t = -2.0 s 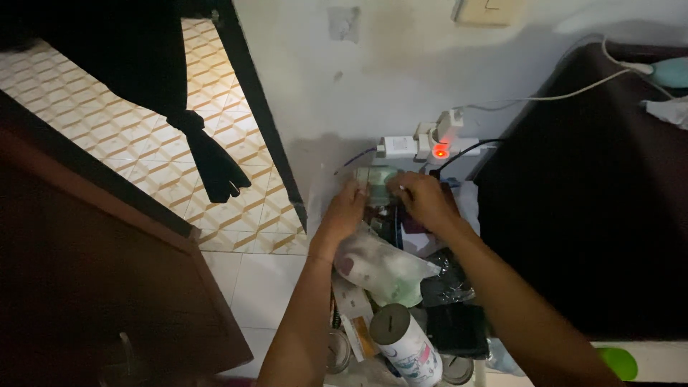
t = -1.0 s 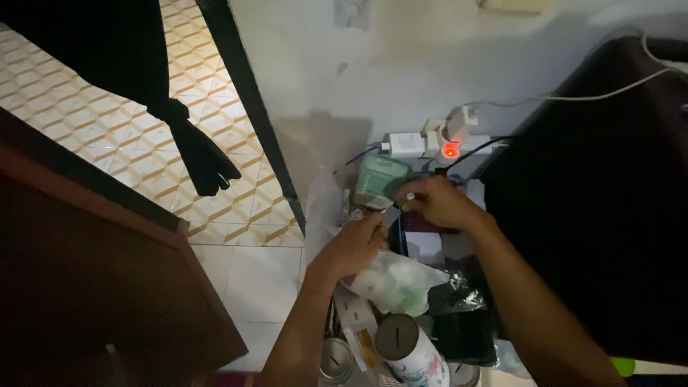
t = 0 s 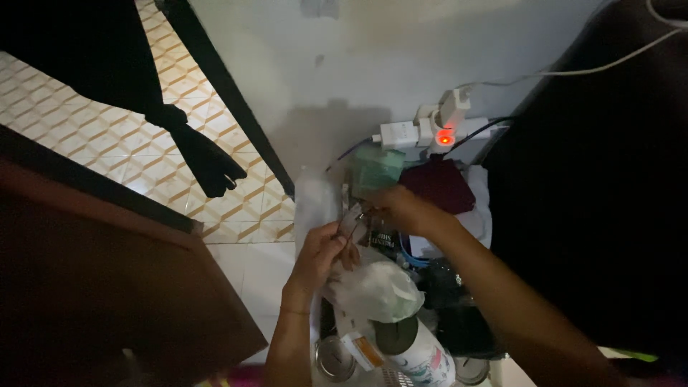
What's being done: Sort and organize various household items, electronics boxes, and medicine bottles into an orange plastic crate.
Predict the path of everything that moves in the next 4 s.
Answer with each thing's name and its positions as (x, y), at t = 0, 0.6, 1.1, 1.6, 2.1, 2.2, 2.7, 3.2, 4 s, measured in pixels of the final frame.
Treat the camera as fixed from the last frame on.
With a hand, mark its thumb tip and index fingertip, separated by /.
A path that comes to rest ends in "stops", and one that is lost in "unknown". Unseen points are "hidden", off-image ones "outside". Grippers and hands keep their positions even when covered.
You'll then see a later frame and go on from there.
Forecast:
small black box with red and yellow panel: (384, 236) (384, 236) (376, 226) (388, 232) (387, 256) (386, 260) (389, 264) (389, 264) (397, 228)
left hand: (343, 237)/(348, 249) (335, 230)/(340, 241) (369, 233)/(373, 229) (380, 245)/(380, 241) (362, 263)/(370, 258) (364, 261)/(371, 258) (363, 251)/(363, 246) (363, 246)/(365, 240) (376, 192)/(375, 194)
right hand: (374, 222)/(366, 214) (376, 201)/(371, 199) (382, 210)/(374, 205) (385, 204)/(379, 200) (383, 218)/(378, 208) (383, 219)/(382, 214) (381, 205)/(382, 202) (381, 213)/(373, 202) (394, 190)/(390, 179)

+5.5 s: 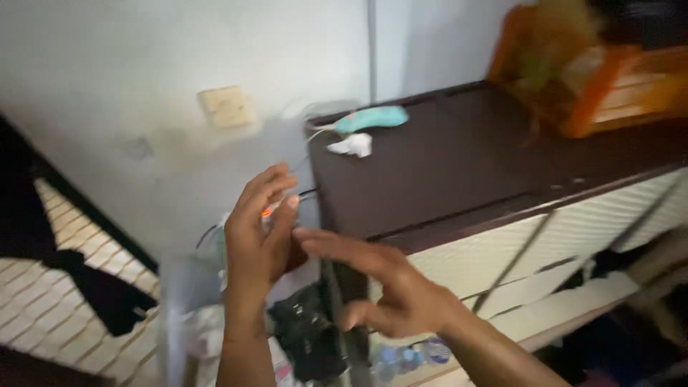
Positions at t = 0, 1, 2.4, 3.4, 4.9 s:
left hand: (293, 200)/(290, 181) outside outside outside outside
right hand: (348, 326)/(311, 243) outside outside outside outside

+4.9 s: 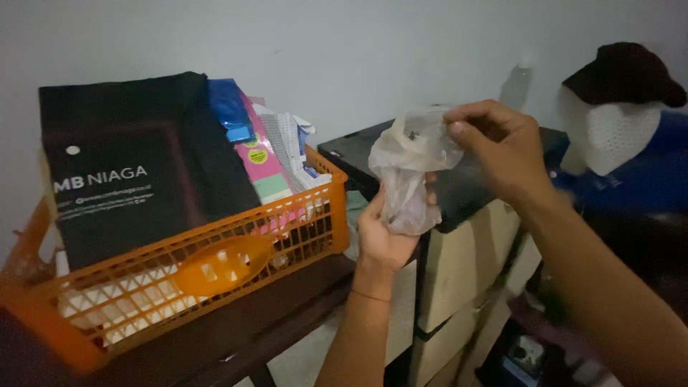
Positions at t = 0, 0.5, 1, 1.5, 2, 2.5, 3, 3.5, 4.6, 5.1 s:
small crumpled clear plastic bag with contents: (411, 172) (379, 197) (337, 172) (308, 127) (288, 165) stops
clear bottle with white cap and label: (516, 88) (516, 88) (516, 88) (516, 88) (516, 88) (516, 88) (516, 88) (507, 97) (451, 131) (414, 174)
left hand: (382, 182)/(412, 167) (346, 203)/(383, 182) (297, 187)/(329, 161) (306, 161)/(238, 101) (273, 169)/(271, 151) (367, 122)/(362, 111) (443, 144)/(432, 118) (435, 146)/(425, 129) (432, 191)/(405, 158) (389, 301)/(348, 233)
right hand: (454, 125)/(450, 116) (421, 200)/(416, 184) (340, 183)/(351, 169) (307, 134)/(321, 123) (276, 160)/(280, 143) (358, 126)/(354, 106) (501, 59)/(524, 38) (490, 83)/(524, 71) (467, 120)/(429, 73) (448, 219)/(364, 161)

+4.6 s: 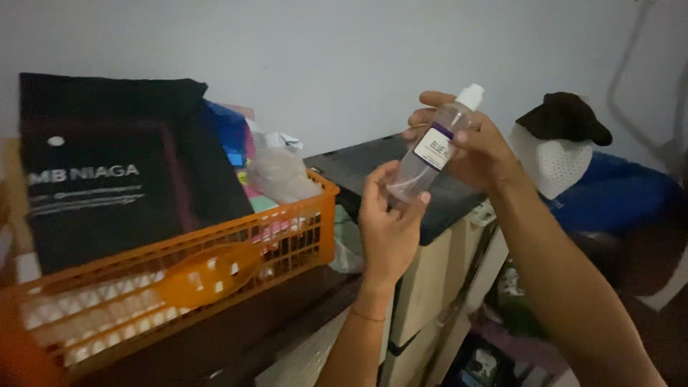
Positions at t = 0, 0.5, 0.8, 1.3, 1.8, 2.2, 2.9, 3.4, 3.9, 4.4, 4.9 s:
clear bottle with white cap and label: (434, 147) hidden hidden hidden hidden (67, 203) (223, 165) (237, 185) stops
light blue-green cloth: (346, 242) (346, 242) (346, 242) (346, 242) (346, 242) (346, 242) (346, 242) (346, 242) (337, 246) (354, 218) (390, 197)
left hand: (426, 194)/(400, 166) (405, 279)/(363, 223) (374, 368)/(313, 275) outside/(228, 336) outside/(163, 351) outside/(109, 358) outside/(127, 369) outside/(135, 361) (251, 341)/(255, 315) (351, 272)/(336, 251) (420, 205)/(402, 180)
right hand: (458, 134)/(423, 95) (465, 200)/(379, 160) (425, 257)/(333, 209) outside/(207, 297) outside/(99, 246) (169, 151)/(209, 133) (211, 175)/(238, 127) (263, 144)/(274, 114) (318, 283)/(320, 244) (371, 226)/(371, 209) (429, 211)/(426, 194)

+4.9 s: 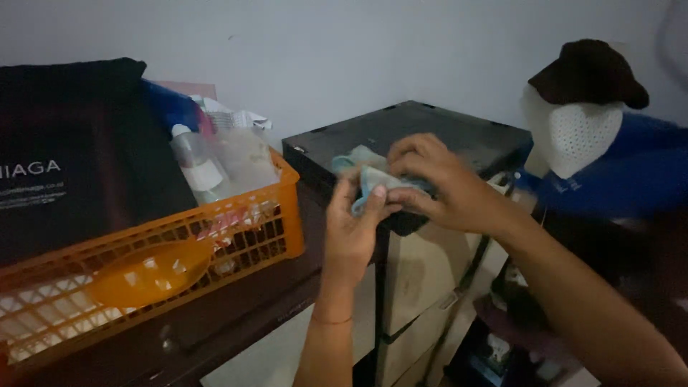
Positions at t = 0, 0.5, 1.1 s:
light blue-green cloth: (371, 177) (346, 174) (345, 134)
left hand: (380, 188)/(370, 159) (366, 214)/(321, 182) (370, 220)/(323, 187)
right hand: (393, 195)/(390, 175) (377, 201)/(356, 193) (351, 142)/(348, 127)

